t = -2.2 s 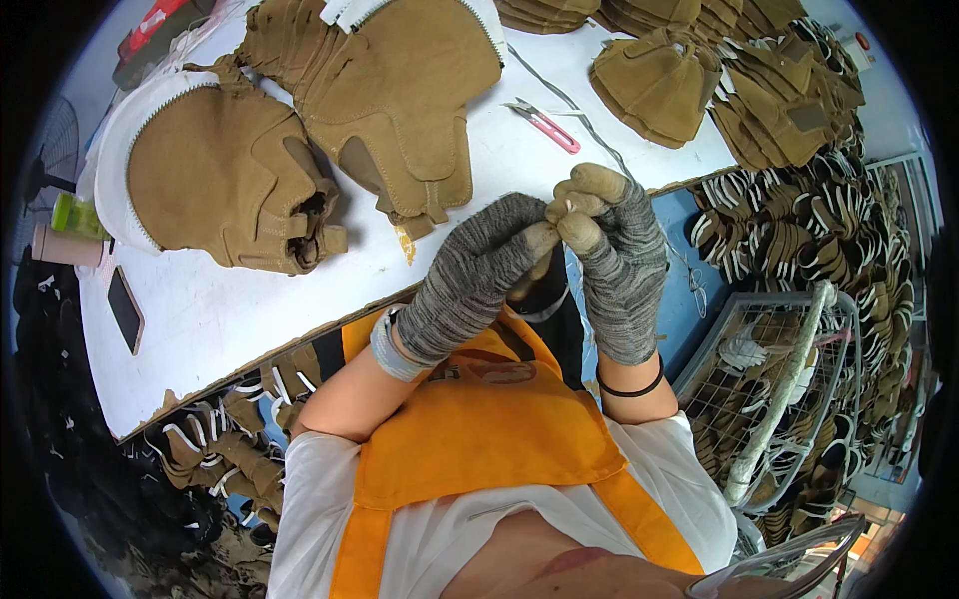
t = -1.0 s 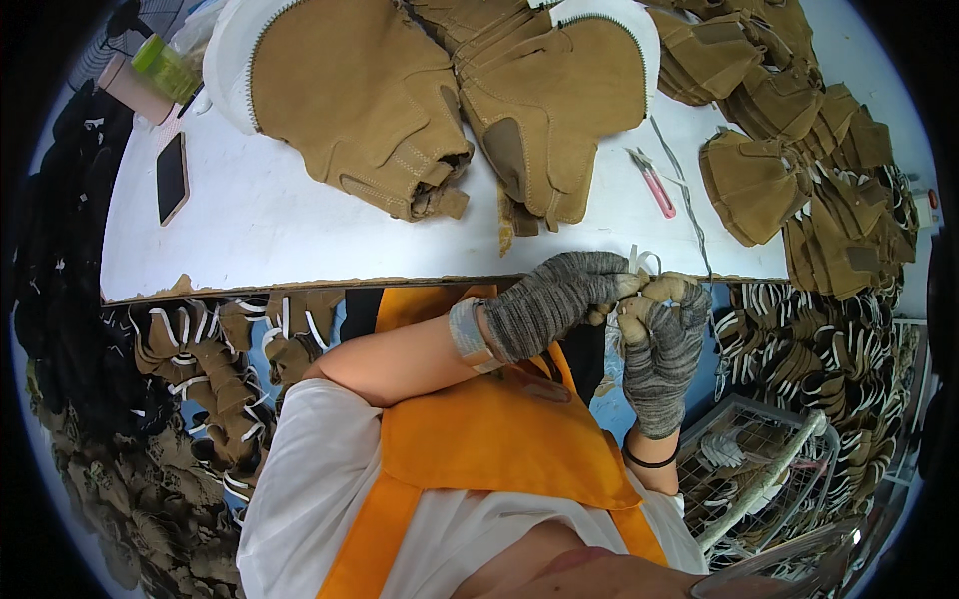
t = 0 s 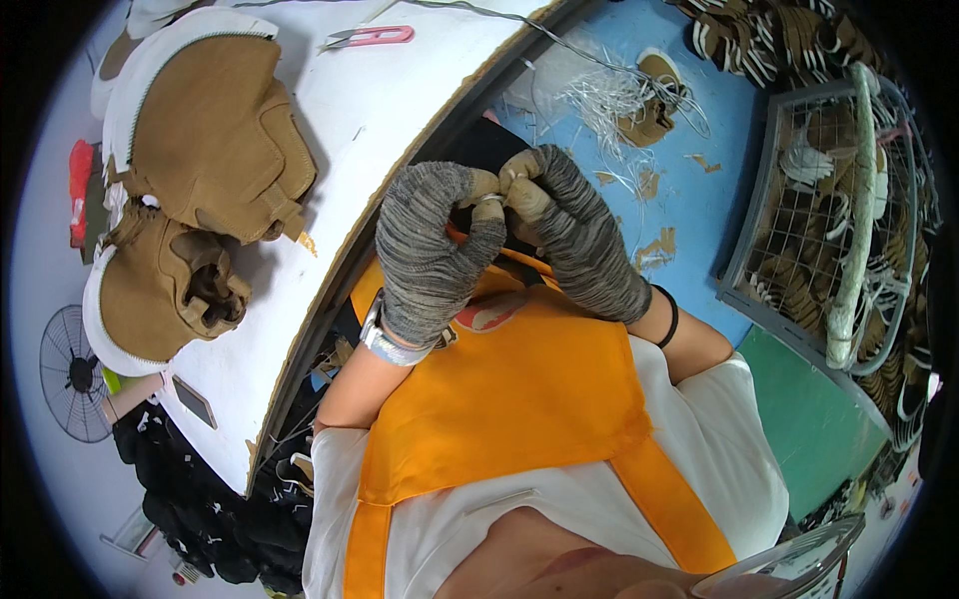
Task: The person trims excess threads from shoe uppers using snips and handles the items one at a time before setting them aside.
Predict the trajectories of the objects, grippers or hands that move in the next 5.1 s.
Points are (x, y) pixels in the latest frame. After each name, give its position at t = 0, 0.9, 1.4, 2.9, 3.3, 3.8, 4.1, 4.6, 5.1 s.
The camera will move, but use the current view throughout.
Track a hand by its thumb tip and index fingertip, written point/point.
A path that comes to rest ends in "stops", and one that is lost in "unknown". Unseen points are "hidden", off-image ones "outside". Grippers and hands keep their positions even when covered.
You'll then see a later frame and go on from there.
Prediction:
white tie string: (496, 196) (482, 191) (462, 174) (401, 163) (422, 181) (335, 140) (380, 200) (404, 234) (399, 252)
left hand: (489, 206)/(485, 185) (459, 200)/(455, 175) (441, 190)/(435, 166) (387, 175)/(388, 149) (415, 211)/(419, 195) (244, 226)/(241, 199) (266, 178)/(269, 218) (261, 235)/(288, 281) (247, 263)/(281, 305)
right hand: (511, 198)/(496, 182) (476, 204)/(474, 179) (462, 178)/(460, 174) (422, 211)/(413, 190) (443, 157)/(443, 136) (582, 55)/(450, 40) outside/(473, 54) outside/(524, 30) (548, 3)/(511, 51)

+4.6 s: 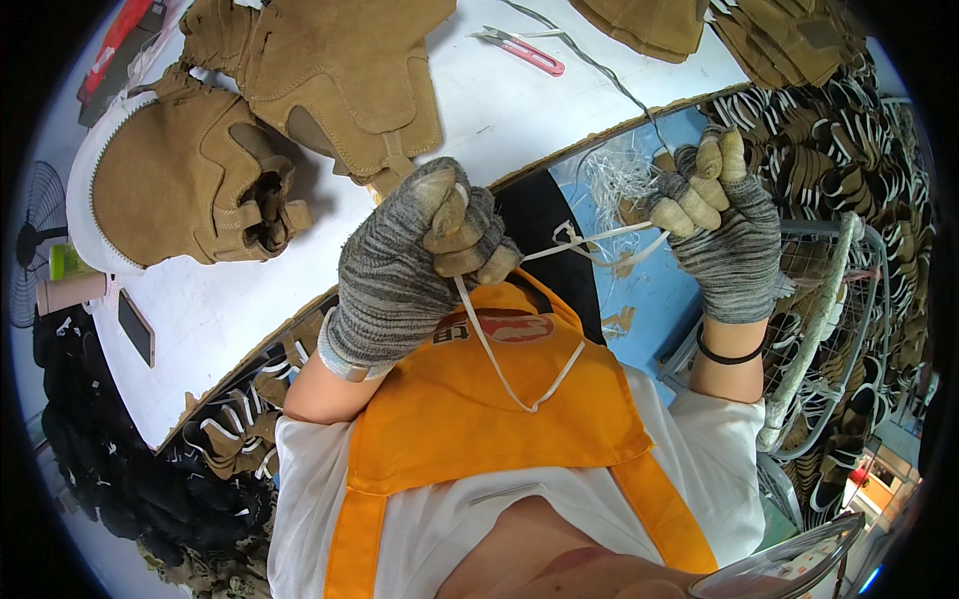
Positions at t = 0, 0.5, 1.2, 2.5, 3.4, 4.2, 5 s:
white tie string: (572, 244) (565, 256) (512, 92) outside stops
tan shoe upper with white toe edge: (177, 183) (177, 183) (177, 183) (177, 183) (148, 159) (131, 196) (124, 213)
nested stack of tan shoe uppers: (187, 150) (187, 150) (187, 150) (187, 150) (150, 127) (147, 144) (112, 141)
nested stack of tan shoe uppers: (330, 72) (330, 72) (330, 72) (330, 72) outside (291, 4) (291, 4)
left hand: (430, 172)/(435, 233) (398, 191)/(407, 253) (330, 227)/(394, 190) (440, 276)/(430, 231) (241, 204)/(170, 169) (170, 238)/(145, 216) (155, 258)/(136, 226)
right hand: (733, 143)/(716, 159) (728, 146)/(708, 168) (763, 104)/(731, 64) (444, 166)/(388, 72) (354, 153)/(307, 79) (353, 105)/(362, 92) (245, 188)/(196, 161)

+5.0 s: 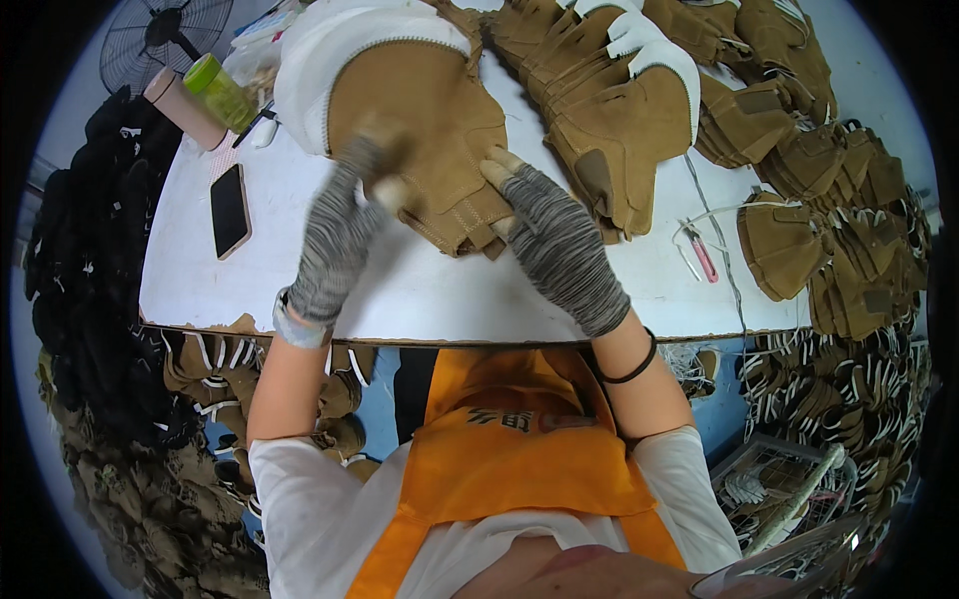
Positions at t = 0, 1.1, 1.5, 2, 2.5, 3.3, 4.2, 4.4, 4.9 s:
tan shoe upper with white toe edge: (420, 135) (345, 116) (340, 131) (350, 133) (381, 148) (586, 157) (589, 246) (593, 245) (594, 266)
nested stack of tan shoe uppers: (427, 67) (427, 67) (427, 67) (427, 67) (427, 67) (408, 68) (468, 95) stops
left hand: (388, 195)/(371, 144) (302, 102)/(319, 93) (297, 103)/(317, 94) (299, 100)/(323, 90) (313, 91)/(340, 78) (450, 188)/(439, 123) (482, 195)/(527, 175) (508, 250)/(548, 227) (597, 314)/(589, 255)
right hand: (506, 220)/(492, 162) (372, 194)/(358, 157) (363, 220)/(336, 184) (367, 225)/(336, 187) (405, 248)/(381, 203) (691, 211)/(679, 172) (654, 224)/(650, 193) (674, 221)/(664, 190) (674, 256)/(694, 183)

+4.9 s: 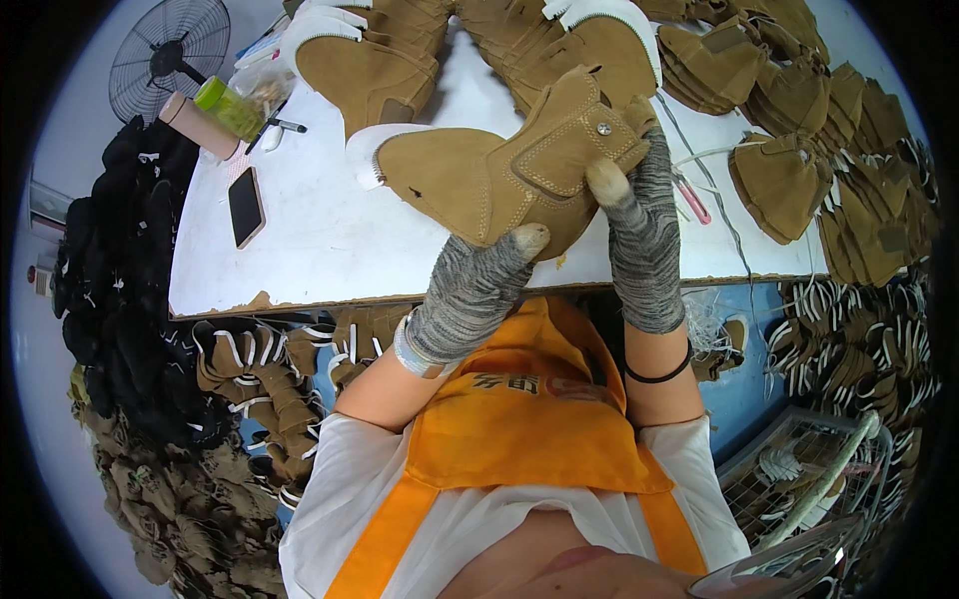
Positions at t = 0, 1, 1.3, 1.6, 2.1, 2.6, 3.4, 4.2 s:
pink thread snips: (691, 198) (691, 198) (691, 198) (691, 198) (682, 184) (683, 184) (556, 197) (507, 166)
tan shoe upper with white toe edge: (506, 172) (529, 159) (521, 156) (509, 150) (521, 194) (486, 194) (488, 196) (504, 207)
left hand: (533, 226)/(538, 185) (554, 227)/(549, 188) (559, 235)/(547, 197) (564, 243)/(556, 209) (494, 212)/(477, 167) (452, 209)/(447, 169) (435, 172)/(454, 169) (431, 165)/(462, 162)
right hand: (605, 163)/(635, 105) (660, 175)/(645, 134) (665, 176)/(644, 134) (669, 178)/(644, 139) (691, 187)/(697, 180) (686, 189)/(696, 184) (549, 220)/(539, 156) (546, 188)/(490, 143)

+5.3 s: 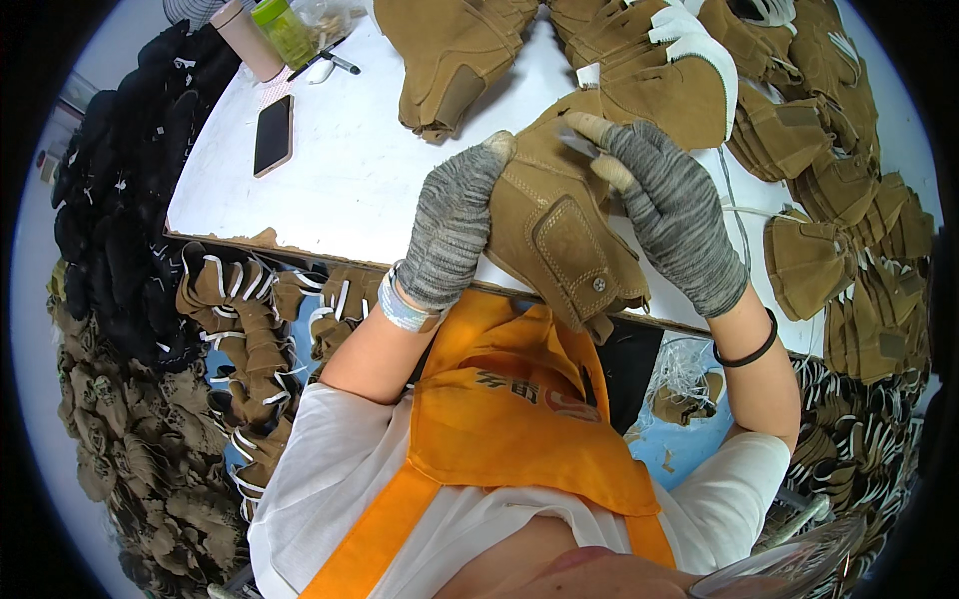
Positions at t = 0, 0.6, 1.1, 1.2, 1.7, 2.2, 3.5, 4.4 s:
pink thread snips: (589, 150) (696, 263) (709, 257) stops
tan shoe upper with white toe edge: (557, 213) (460, 144) (462, 150) (479, 150) (480, 180) (476, 205) (369, 185) (353, 170)
left hand: (497, 141)/(529, 153) (343, 134)/(405, 117) (360, 145)/(406, 124) (363, 148)/(406, 126) (370, 205)/(428, 164) (365, 229)/(417, 173) (338, 233)/(363, 198) (343, 250)/(337, 188)
right hand: (604, 180)/(585, 129) (695, 277)/(700, 247) (643, 268)/(648, 234) (578, 280)/(579, 220) (578, 224)/(548, 198) (590, 229)/(563, 234) (579, 200)/(571, 202) (515, 213)/(495, 219)

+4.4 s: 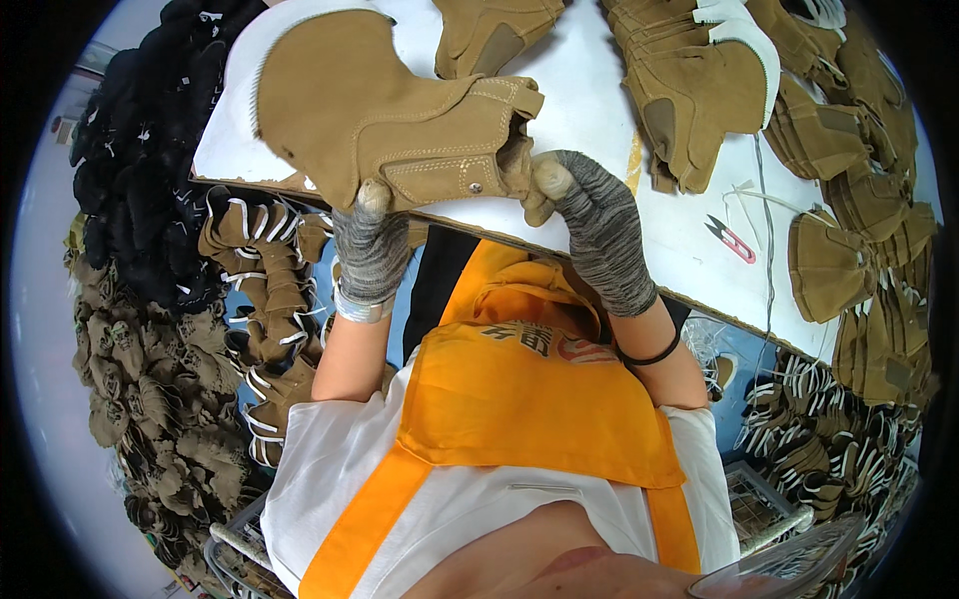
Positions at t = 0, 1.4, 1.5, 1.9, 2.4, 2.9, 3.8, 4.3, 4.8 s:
tan shoe upper with white toe edge: (387, 120) (415, 153) (419, 147) (434, 148) (466, 190) (462, 188) (459, 176) (456, 180) (463, 172)
left hand: (373, 195)/(369, 135) (368, 206)/(392, 157) (371, 206)/(395, 156) (374, 221)/(409, 161) (380, 208)/(431, 162) (373, 204)/(421, 168) (400, 206)/(430, 163) (383, 179)/(431, 149) (394, 187)/(435, 163)
right hand: (545, 172)/(524, 176) (583, 199)/(584, 209) (587, 198)/(584, 211) (587, 202)/(587, 211) (563, 135)/(562, 94) (551, 170)/(520, 140) (516, 131)/(511, 146) (534, 103)/(500, 91) (495, 96)/(475, 90)

